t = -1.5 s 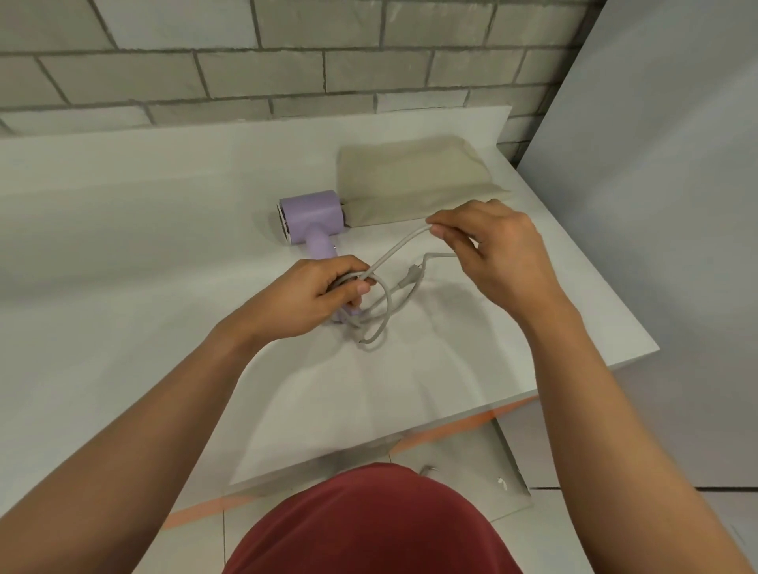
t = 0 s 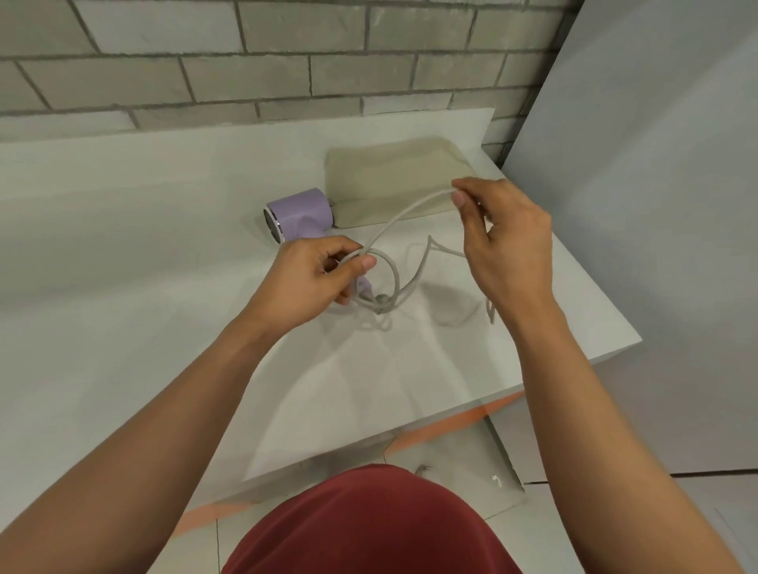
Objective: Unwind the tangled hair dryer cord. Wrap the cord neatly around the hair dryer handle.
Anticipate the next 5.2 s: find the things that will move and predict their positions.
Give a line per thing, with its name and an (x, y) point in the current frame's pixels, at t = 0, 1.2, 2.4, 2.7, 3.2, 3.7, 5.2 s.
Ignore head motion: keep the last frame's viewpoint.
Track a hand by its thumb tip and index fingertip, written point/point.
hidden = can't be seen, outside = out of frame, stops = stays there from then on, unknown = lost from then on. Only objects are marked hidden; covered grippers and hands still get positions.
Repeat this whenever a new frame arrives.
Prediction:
grey hair dryer cord: (397, 266) (386, 295) (451, 284) (450, 284) (467, 283) (457, 291) (464, 293)
left hand: (368, 257)/(367, 267) (370, 276)/(368, 285) (394, 289)/(368, 309) (403, 306)/(376, 320) (414, 327)/(405, 332) (420, 319)/(445, 290) (306, 271)/(332, 253)
right hand: (462, 191)/(454, 182) (432, 218)/(409, 166) (542, 257)/(529, 259) (520, 253)/(526, 258) (397, 299)/(380, 297) (402, 261)/(391, 247) (450, 330)/(447, 327)

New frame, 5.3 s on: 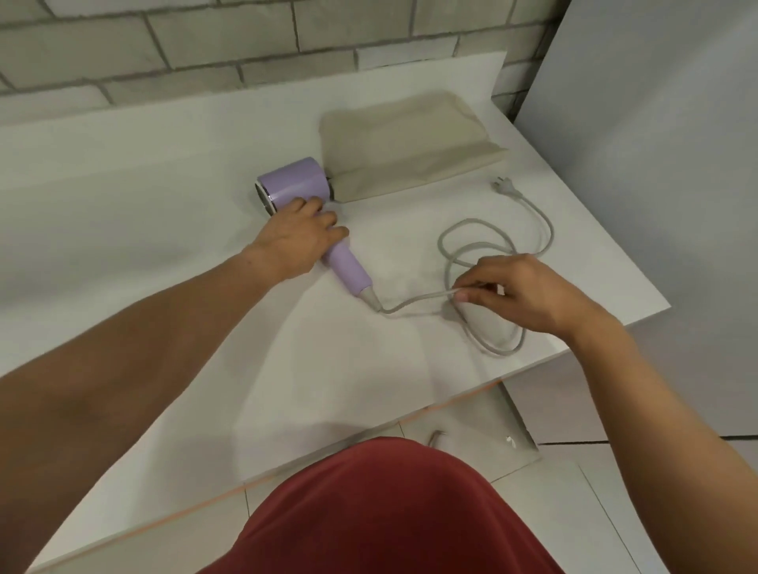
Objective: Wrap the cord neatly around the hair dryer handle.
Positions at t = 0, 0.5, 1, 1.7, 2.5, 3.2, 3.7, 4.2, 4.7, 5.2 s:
purple hair dryer: (307, 204) (290, 205) (278, 186) (252, 152) (224, 186) (252, 163) (204, 153) (269, 189) (273, 195) (268, 204)
grey hair dryer cord: (476, 278) (458, 272) (465, 266) (444, 268) (462, 252) (465, 251) (465, 252) (479, 247) (469, 261) (472, 265)
left hand: (312, 248)/(337, 232) (325, 244)/(355, 229) (359, 223)/(394, 178) (327, 171)/(385, 128) (300, 209)/(343, 198) (320, 179)/(387, 116) (288, 148)/(333, 95) (393, 236)/(381, 195) (398, 254)/(349, 215) (392, 251)/(339, 221)
right hand: (460, 295)/(455, 292) (408, 224)/(407, 214) (414, 212)/(421, 191) (400, 206)/(384, 218) (363, 154)/(366, 151) (414, 191)/(393, 182) (386, 212)/(376, 205) (402, 164)/(399, 160) (391, 191)/(392, 188) (402, 216)/(376, 198)

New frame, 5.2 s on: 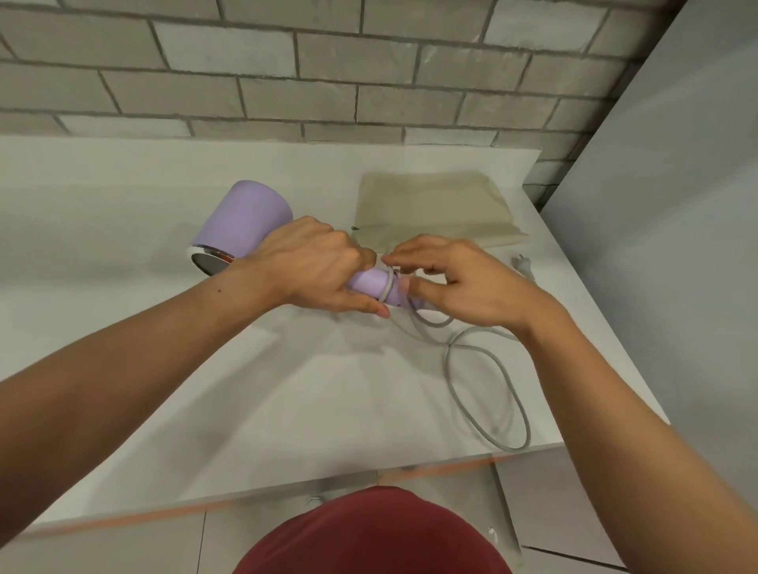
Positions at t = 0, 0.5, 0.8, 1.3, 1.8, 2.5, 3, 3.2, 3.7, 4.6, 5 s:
purple hair dryer: (287, 249) (301, 244) (346, 248) (349, 262) (351, 273) (327, 235) (334, 251) (348, 271) (352, 279) (322, 251) (335, 275)
grey hair dryer cord: (459, 337) (470, 356) (470, 359) (478, 363) (472, 353) (454, 309) (481, 330) (479, 320) (472, 321) (440, 305) (465, 329)
left hand: (388, 308)/(349, 272) (395, 310)/(361, 271) (404, 252)/(386, 192) (337, 247)/(323, 235) (337, 257)/(331, 245) (306, 218)/(291, 217) (314, 235)/(289, 228) (333, 252)/(309, 237) (326, 261)/(325, 247) (300, 231)/(276, 230) (319, 258)/(294, 246)
right hand: (404, 280)/(385, 259) (394, 306)/(386, 256) (416, 300)/(419, 256) (416, 326)/(421, 271) (437, 293)/(421, 291) (397, 308)/(386, 291) (436, 279)/(435, 286) (441, 262)/(437, 260) (438, 261)/(433, 256) (400, 338)/(379, 325) (435, 300)/(429, 310)

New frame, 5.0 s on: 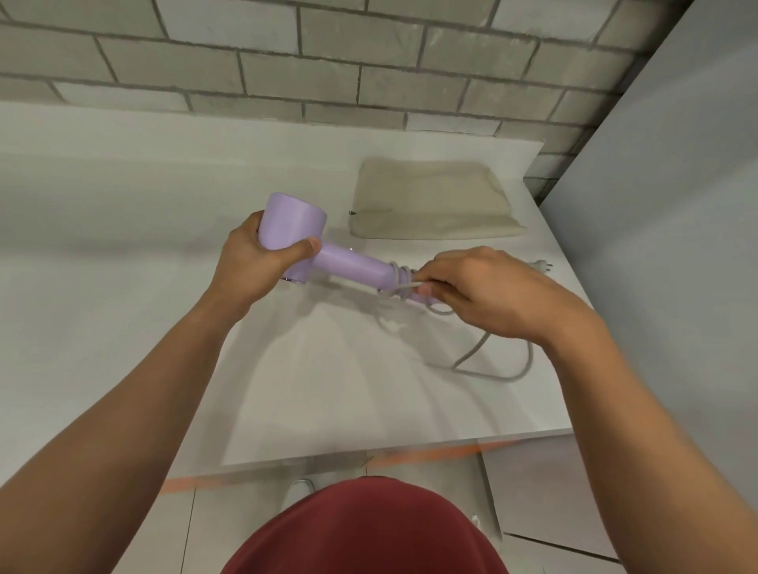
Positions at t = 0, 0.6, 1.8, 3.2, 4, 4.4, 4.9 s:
purple hair dryer: (329, 257) (331, 283) (341, 233) (347, 283) (355, 252) (340, 225) (348, 249)
grey hair dryer cord: (456, 314) (443, 324) (442, 274) (412, 317) (440, 284) (412, 256) (422, 287)
left hand: (314, 238)/(290, 225) (312, 268)/(305, 241) (318, 213)/(293, 198) (320, 262)/(321, 234) (321, 230)/(314, 207) (316, 206)/(291, 199) (336, 234)/(306, 205)
right hand: (428, 284)/(421, 295) (411, 267)/(428, 269) (380, 312)/(364, 290) (442, 213)/(432, 203) (417, 283)/(407, 274) (380, 319)/(363, 305) (431, 278)/(416, 284)

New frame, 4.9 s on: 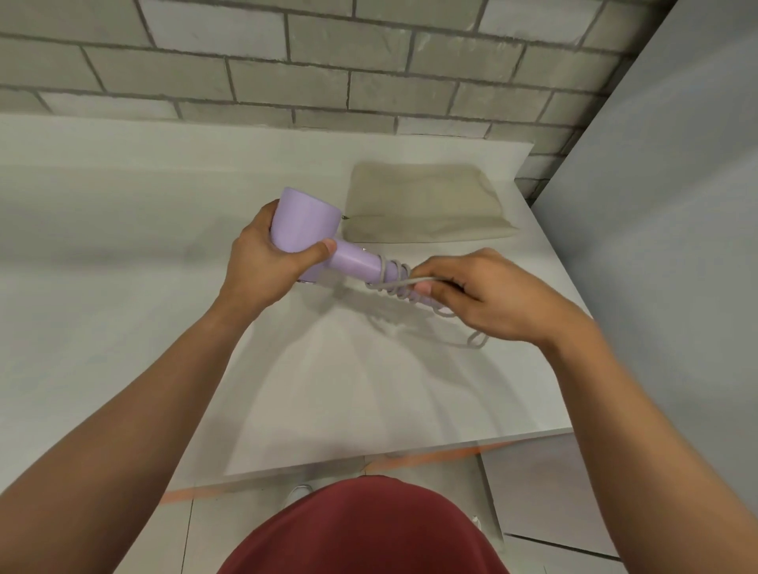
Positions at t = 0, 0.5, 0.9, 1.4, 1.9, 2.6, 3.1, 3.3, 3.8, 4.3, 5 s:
purple hair dryer: (340, 254) (352, 284) (351, 284) (356, 271) (342, 230) (351, 245) (358, 269) (364, 269) (375, 253) (358, 221) (345, 234)
grey hair dryer cord: (415, 292) (417, 316) (419, 319) (426, 305) (406, 250) (413, 268) (419, 295) (427, 301) (441, 286) (423, 233) (409, 252)
left hand: (328, 240)/(297, 212) (334, 269)/(321, 227) (323, 266)/(320, 236) (321, 247)/(319, 224) (321, 213)/(293, 204) (337, 232)/(308, 205) (340, 254)/(325, 216) (338, 253)/(332, 222) (341, 232)/(338, 208) (327, 205)/(310, 199) (331, 217)/(294, 197)
right hand: (424, 283)/(409, 289) (417, 242)/(414, 241) (416, 252)/(403, 246) (415, 284)/(397, 257) (373, 323)/(355, 303) (432, 246)/(422, 256) (434, 212)/(425, 215) (433, 208)/(424, 210) (430, 234)/(414, 218) (384, 282)/(369, 262) (408, 294)/(392, 289)

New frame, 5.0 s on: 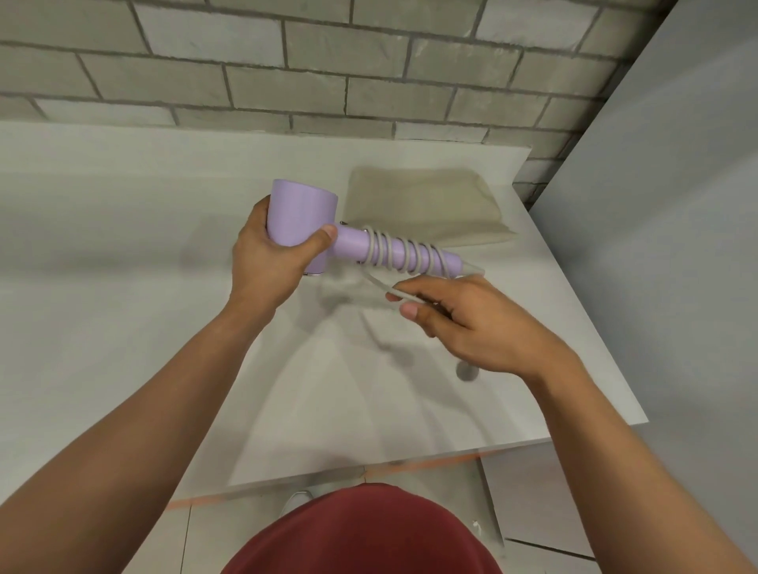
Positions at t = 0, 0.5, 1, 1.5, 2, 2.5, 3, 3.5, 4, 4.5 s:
purple hair dryer: (343, 241) (367, 277) (370, 305) (377, 278) (370, 243) (353, 242) (371, 277) (377, 293) (377, 303) (354, 307)
grey hair dryer cord: (407, 260) (412, 302) (419, 343) (438, 314) (434, 259) (413, 256) (415, 306) (424, 332) (415, 351) (376, 366)
left hand: (329, 225)/(291, 205) (358, 259)/(329, 216) (351, 283)/(350, 245) (346, 256)/(347, 233) (341, 224)/(329, 217) (335, 221)/(310, 216) (365, 260)/(338, 226) (368, 275)/(358, 239) (372, 285)/(370, 240) (352, 287)/(357, 227)
right hand: (407, 304)/(391, 298) (420, 260)/(417, 261) (430, 244)/(423, 233) (430, 267)/(415, 237) (397, 296)/(387, 268) (379, 330)/(379, 323) (410, 272)/(411, 282) (413, 275)/(408, 270) (406, 295)/(385, 293) (336, 337)/(351, 303)

